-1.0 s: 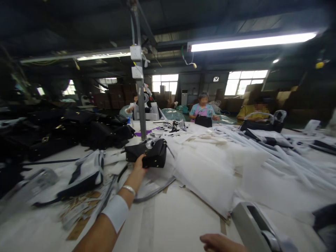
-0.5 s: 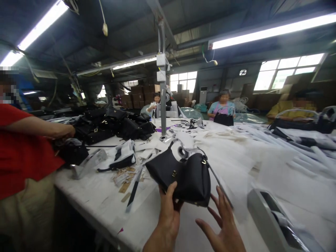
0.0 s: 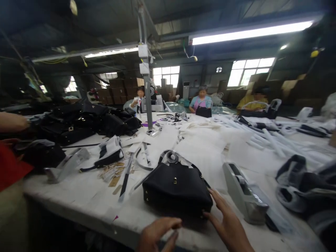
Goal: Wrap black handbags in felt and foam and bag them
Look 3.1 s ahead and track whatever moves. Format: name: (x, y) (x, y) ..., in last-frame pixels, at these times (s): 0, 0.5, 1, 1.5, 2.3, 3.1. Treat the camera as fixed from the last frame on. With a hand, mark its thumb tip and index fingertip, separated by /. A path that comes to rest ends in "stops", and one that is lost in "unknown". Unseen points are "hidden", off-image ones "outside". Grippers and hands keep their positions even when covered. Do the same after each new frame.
black handbag with gold clasp: (177, 189) (176, 184) (174, 194) (175, 195) (176, 188) (177, 182)
left hand: (177, 235)/(181, 224) (158, 205)/(171, 177) (159, 211)/(173, 206) (157, 217)/(172, 191) (169, 178)/(175, 174) (192, 193)/(187, 195)
right hand: (208, 208)/(209, 189) (194, 214)/(189, 178) (205, 215)/(190, 196) (196, 224)/(185, 187) (202, 196)/(200, 180) (206, 204)/(205, 192)

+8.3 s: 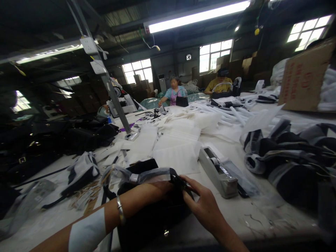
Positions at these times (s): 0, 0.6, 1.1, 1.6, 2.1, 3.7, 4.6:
black handbag with gold clasp: (153, 209) (154, 212) (154, 203) (151, 198) (154, 196) (155, 206) (155, 209)
left hand: (179, 195)/(180, 188) (166, 196)/(173, 189) (124, 221)/(116, 205) (128, 216)/(126, 194) (141, 219)/(148, 195) (161, 239)/(166, 223) (162, 241)/(163, 223)
right hand: (185, 192)/(180, 177) (184, 195)/(184, 174) (178, 180)/(181, 166) (178, 196)/(175, 177) (172, 210)/(156, 186) (172, 189)/(169, 192) (167, 163)/(152, 159)

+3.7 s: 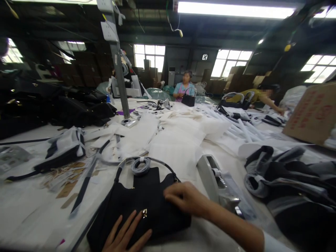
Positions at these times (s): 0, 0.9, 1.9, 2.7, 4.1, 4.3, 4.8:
black handbag with gold clasp: (143, 209) (142, 211) (133, 214) (142, 218) (139, 213) (138, 213) (141, 209)
white foam sheet: (174, 150) (174, 150) (157, 179) (147, 211) (143, 211) (142, 209) (141, 208)
white foam sheet: hidden hidden (164, 183) (219, 172) (267, 179) stops
left hand: (141, 247)/(151, 231) (143, 249)/(149, 231) (137, 251)/(146, 229) outside/(145, 238) outside/(146, 242) outside/(147, 240) outside/(137, 251)
right hand: (167, 195)/(162, 197) (166, 163)/(150, 155) (141, 211)/(146, 213) (158, 238)/(141, 228) (140, 215)/(142, 192) (136, 219)/(140, 194) (138, 217)/(141, 195)

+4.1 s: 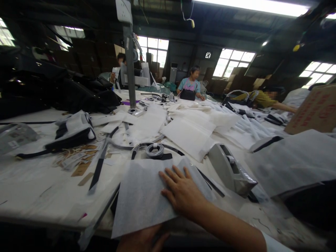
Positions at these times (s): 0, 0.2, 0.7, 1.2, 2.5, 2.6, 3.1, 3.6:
black handbag with gold clasp: (158, 193) (157, 192) (162, 187) stops
white foam sheet: (155, 194) (155, 193) (161, 192) (165, 190) stops
left hand: (163, 235)/(167, 218) (163, 235)/(169, 216) (166, 225)/(171, 219) (159, 196)/(163, 189) (159, 193)/(165, 190) (160, 192)/(165, 191) (159, 194)/(165, 192) (159, 194)/(161, 195)
right hand: (162, 192)/(160, 173) (160, 195)/(159, 174) (161, 194)/(160, 176) (171, 194)/(166, 185) (169, 196)/(164, 194) (169, 196)/(163, 195) (169, 194)/(165, 192) (170, 196)/(164, 191)

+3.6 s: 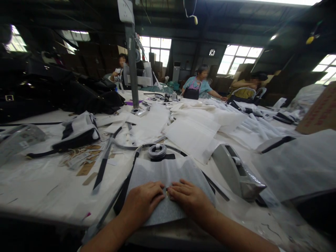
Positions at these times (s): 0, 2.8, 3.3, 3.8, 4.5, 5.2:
black handbag with gold clasp: (165, 188) (164, 178) (165, 175) (164, 176) (167, 186) (167, 186)
white foam sheet: (166, 189) (165, 177) (166, 173) (165, 173) (170, 173) (167, 188)
right hand: (173, 198)/(167, 192) (179, 177)/(178, 168) (179, 172)/(181, 168) (175, 168)/(175, 165) (200, 208)/(181, 172) (198, 219)/(181, 190)

